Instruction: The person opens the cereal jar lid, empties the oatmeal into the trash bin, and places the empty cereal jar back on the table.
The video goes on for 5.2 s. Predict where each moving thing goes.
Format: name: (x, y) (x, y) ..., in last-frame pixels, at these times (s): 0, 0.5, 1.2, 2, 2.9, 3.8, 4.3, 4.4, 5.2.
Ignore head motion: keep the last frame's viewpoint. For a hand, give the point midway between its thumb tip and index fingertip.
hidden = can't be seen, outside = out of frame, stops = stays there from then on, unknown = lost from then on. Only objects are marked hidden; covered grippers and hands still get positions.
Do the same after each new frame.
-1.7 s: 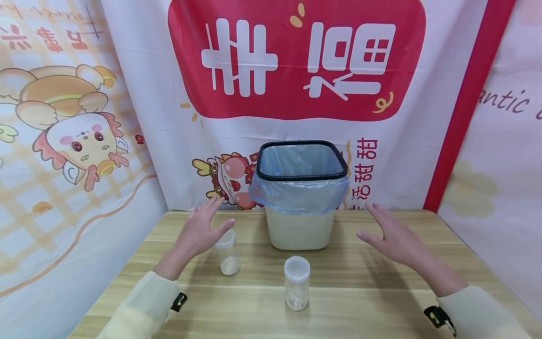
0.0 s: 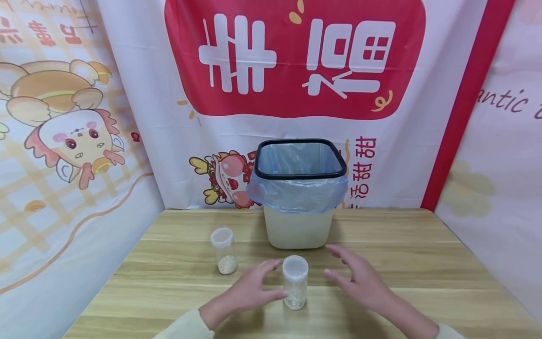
round translucent jar lid: (295, 266) (295, 266) (298, 267) (309, 270) (309, 272) (308, 271) (304, 260) (305, 262) (308, 267)
left hand: (281, 274) (290, 279) (293, 280) (294, 285) (293, 285) (293, 291) (293, 280) (294, 281) (296, 289)
right hand: (321, 257) (307, 266) (301, 270) (301, 267) (301, 268) (300, 269) (302, 262) (301, 263) (299, 266)

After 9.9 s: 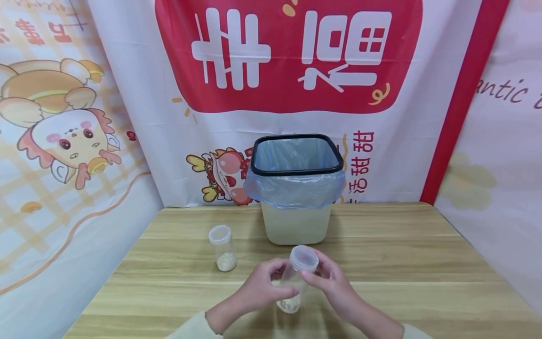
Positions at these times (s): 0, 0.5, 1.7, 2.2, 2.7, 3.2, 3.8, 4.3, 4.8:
round translucent jar lid: (304, 258) (300, 254) (305, 259) (310, 252) (325, 243) (344, 237) (359, 237) (367, 237) (370, 243)
right hand: (297, 259) (299, 256) (298, 256) (305, 249) (319, 241) (338, 235) (353, 235) (361, 237) (365, 243)

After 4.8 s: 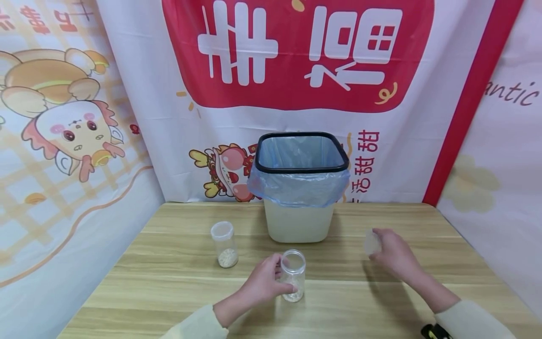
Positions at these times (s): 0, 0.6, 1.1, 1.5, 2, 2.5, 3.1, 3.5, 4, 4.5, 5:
round translucent jar lid: (373, 243) hidden hidden hidden (373, 261) (373, 263) (375, 263) stops
left hand: (289, 278) (289, 276) (290, 277) (289, 277) (290, 277) (290, 277) (290, 275) (288, 266) stops
right hand: (368, 244) (381, 260) (379, 259) unknown

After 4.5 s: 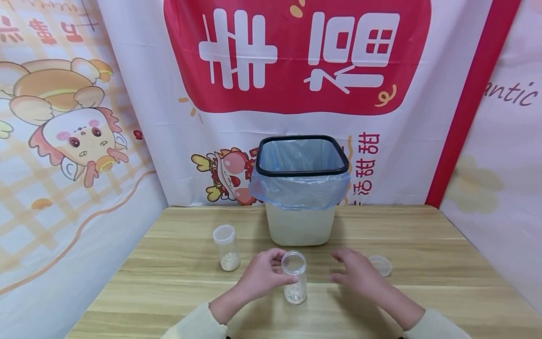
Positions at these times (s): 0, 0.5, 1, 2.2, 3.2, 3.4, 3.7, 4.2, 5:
clear plastic cereal jar: (295, 278) (299, 276) (304, 276) (309, 273) (320, 267) (321, 267) (324, 267) (328, 263) (347, 234)
left hand: (290, 268) (289, 266) (291, 268) (291, 264) (268, 193) (270, 184) (272, 175) (275, 169) (274, 168)
right hand: (326, 265) (319, 266) (305, 274) (303, 275) (314, 269) (315, 270) (317, 268) (320, 264) (339, 236)

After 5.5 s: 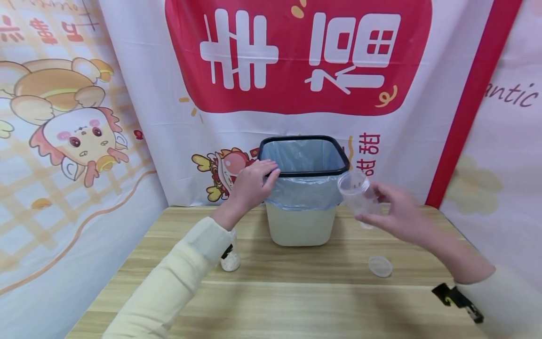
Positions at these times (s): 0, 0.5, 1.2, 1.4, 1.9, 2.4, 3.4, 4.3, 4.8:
clear plastic cereal jar: (361, 199) (359, 154) (341, 133) (338, 133) (331, 138) (327, 142) (319, 149) (318, 143) (317, 140)
right hand: (352, 203) (353, 161) (337, 139) (336, 139) (331, 141) (327, 142) (321, 143) (314, 139) (312, 142)

